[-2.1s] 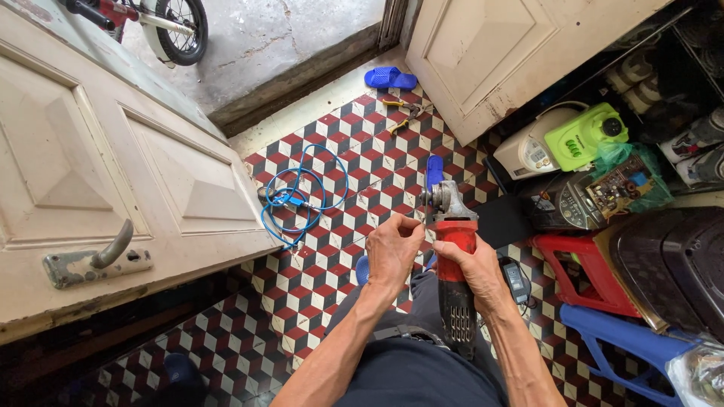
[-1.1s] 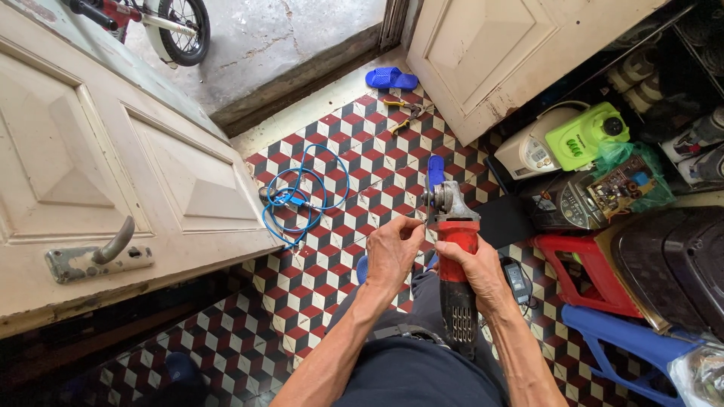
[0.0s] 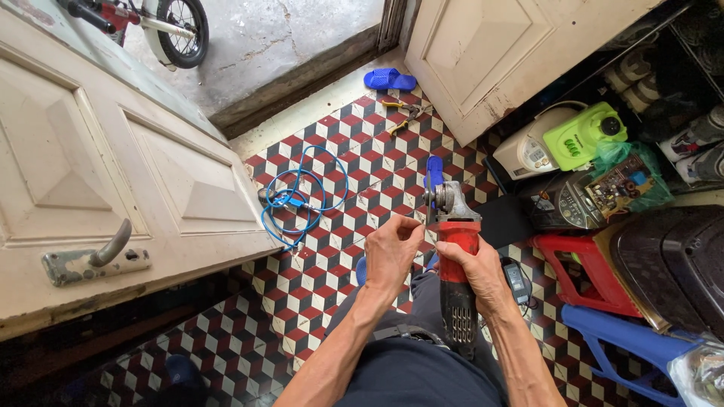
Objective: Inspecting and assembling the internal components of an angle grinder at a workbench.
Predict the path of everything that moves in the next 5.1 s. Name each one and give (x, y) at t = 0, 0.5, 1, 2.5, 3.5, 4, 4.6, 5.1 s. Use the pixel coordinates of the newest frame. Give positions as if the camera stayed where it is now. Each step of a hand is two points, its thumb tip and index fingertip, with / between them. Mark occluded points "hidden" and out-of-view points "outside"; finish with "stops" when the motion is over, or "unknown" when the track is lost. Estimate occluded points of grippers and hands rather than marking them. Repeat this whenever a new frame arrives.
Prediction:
red and black angle grinder: (457, 257) (516, 319) outside outside outside outside outside outside
small shiny metal piece: (427, 223) (480, 245) (592, 350) outside outside outside outside outside
left hand: (420, 228)/(416, 227) (475, 251)/(478, 238) (578, 354)/(579, 342) outside outside outside outside outside
right hand: (442, 245)/(443, 236) (516, 302)/(508, 297) outside outside outside outside outside outside

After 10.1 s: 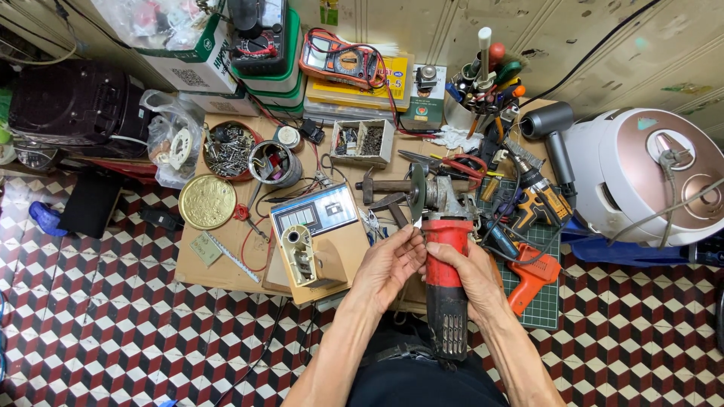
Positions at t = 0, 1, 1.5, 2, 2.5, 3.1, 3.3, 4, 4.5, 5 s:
left hand: (405, 228)/(414, 233) (407, 229)/(413, 235) (408, 230)/(412, 237) (407, 230)/(412, 235) (410, 238)/(408, 233) (407, 231)/(405, 215) (409, 228)/(408, 213) (410, 223)/(409, 202) (402, 213)/(411, 213) (404, 223)/(413, 228)

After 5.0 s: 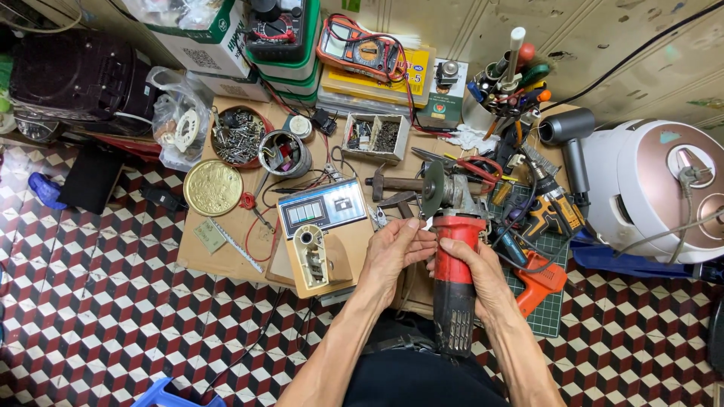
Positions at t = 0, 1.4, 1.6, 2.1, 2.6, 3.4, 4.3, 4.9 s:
red and black angle grinder: (456, 257) (454, 259) (454, 259) (454, 260) (454, 262) (458, 264) (484, 266) (469, 262)
small shiny metal piece: (428, 224) (428, 226) (428, 225) (429, 223) (429, 225) (430, 226) (437, 241) (434, 221)
left hand: (414, 220)/(422, 226) (414, 225)/(424, 230) (416, 226)/(424, 231) (418, 227)/(425, 231) (420, 228)/(425, 231) (424, 232)/(424, 233) (430, 263)/(424, 252) (434, 231)/(435, 231)
right hand: (446, 243)/(441, 237) (444, 244)/(439, 239) (445, 244)/(439, 239) (445, 245)/(440, 239) (444, 248)/(440, 241) (449, 249)/(441, 241) (484, 250)/(474, 238) (460, 248)/(453, 241)

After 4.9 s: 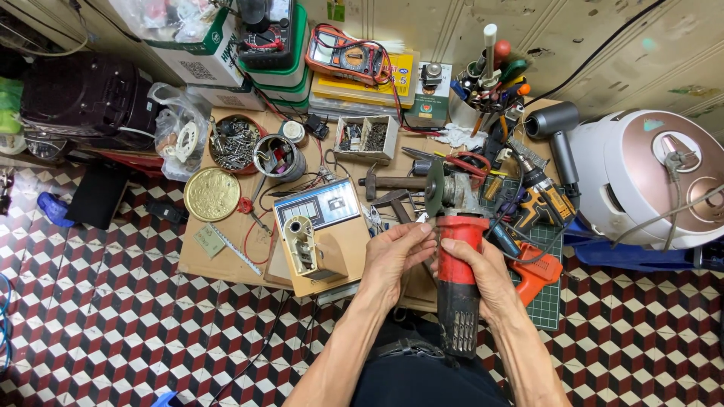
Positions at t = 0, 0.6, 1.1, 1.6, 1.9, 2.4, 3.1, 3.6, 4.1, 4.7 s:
red and black angle grinder: (458, 257) (456, 256) (455, 257) (468, 241) (471, 250) (456, 259) stops
left hand: (424, 228)/(425, 229) (424, 227)/(424, 230) (419, 227)/(415, 229) (406, 220)/(405, 222) (407, 217)/(408, 216) (410, 218)/(408, 219) (417, 232)/(414, 236) stops
right hand: (448, 242)/(443, 238) (445, 241)/(440, 238) (441, 244)/(439, 242) (457, 226)/(454, 224) (453, 237)/(456, 231) (439, 251)/(441, 243) stops

